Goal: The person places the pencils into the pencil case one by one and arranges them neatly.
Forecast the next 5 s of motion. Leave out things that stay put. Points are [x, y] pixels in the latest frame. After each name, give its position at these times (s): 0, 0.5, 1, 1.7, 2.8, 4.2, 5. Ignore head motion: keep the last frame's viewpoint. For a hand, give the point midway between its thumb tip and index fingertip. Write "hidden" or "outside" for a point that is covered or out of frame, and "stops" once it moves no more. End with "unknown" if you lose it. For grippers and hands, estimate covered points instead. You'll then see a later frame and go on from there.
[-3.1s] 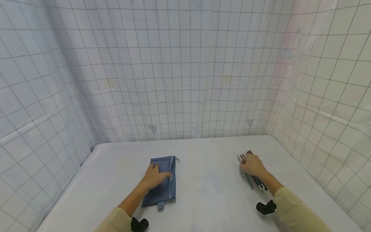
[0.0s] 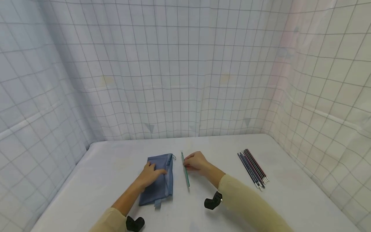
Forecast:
green pencil: [185, 171] [176, 176] [172, 177] hidden hidden hidden hidden
right hand: [178, 162] [169, 167] [164, 167] [164, 165] [178, 159] [216, 155] [234, 157]

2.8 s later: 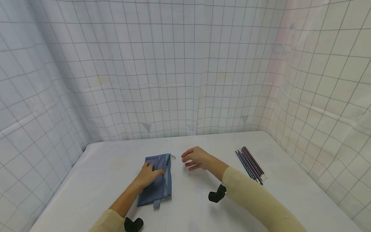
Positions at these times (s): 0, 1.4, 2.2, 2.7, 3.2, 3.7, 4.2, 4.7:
dark blue pencil: [245, 168] [245, 168] [245, 168] [245, 168] [245, 169] [243, 165] [240, 163] [233, 162]
right hand: [176, 158] [213, 154] [232, 155] [235, 158] [234, 160] [231, 157] [229, 152] [223, 151]

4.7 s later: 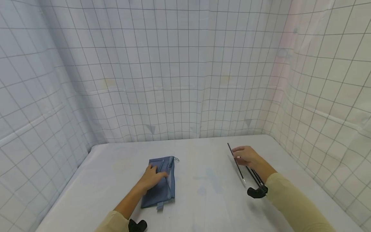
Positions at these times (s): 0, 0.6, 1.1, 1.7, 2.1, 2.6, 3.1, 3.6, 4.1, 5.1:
dark blue pencil: [237, 164] [227, 166] [214, 168] [197, 173] [186, 177] [177, 178] [173, 178] [170, 178] [166, 180] [164, 180]
right hand: [227, 154] [218, 154] [205, 156] [188, 162] [176, 167] [167, 167] [164, 166] [162, 166] [163, 165] [174, 160]

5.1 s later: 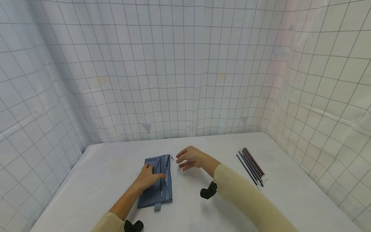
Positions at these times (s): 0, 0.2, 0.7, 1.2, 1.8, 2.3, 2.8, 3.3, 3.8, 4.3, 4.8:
dark blue pencil: [248, 172] [248, 172] [248, 172] [248, 172] [248, 172] [248, 172] [248, 172] [248, 172] [248, 171] [247, 166] [235, 165]
right hand: [171, 159] [175, 157] [185, 155] [197, 153] [208, 149] [219, 149] [228, 152] [235, 159] [235, 161] [233, 157] [224, 154]

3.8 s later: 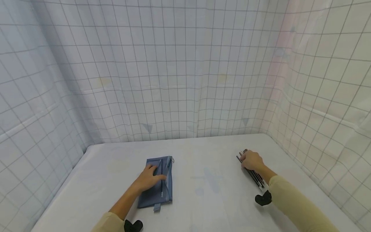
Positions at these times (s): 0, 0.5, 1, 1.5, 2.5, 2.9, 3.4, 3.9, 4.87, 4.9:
dark blue pencil: [249, 172] [248, 168] [236, 166] [224, 168] [197, 174] [189, 176] [181, 178] [176, 180] [163, 178] [162, 178]
right hand: [236, 162] [234, 158] [224, 156] [214, 155] [188, 160] [179, 164] [171, 166] [167, 167] [162, 165] [162, 165]

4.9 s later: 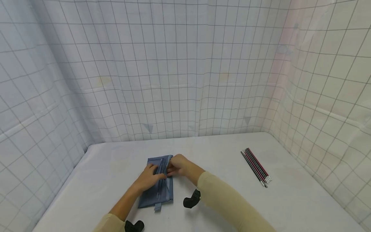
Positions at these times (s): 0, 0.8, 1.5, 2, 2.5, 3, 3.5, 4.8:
right hand: [163, 165] [165, 161] [175, 159] [187, 156] [202, 153] [214, 151] [223, 150] [240, 160]

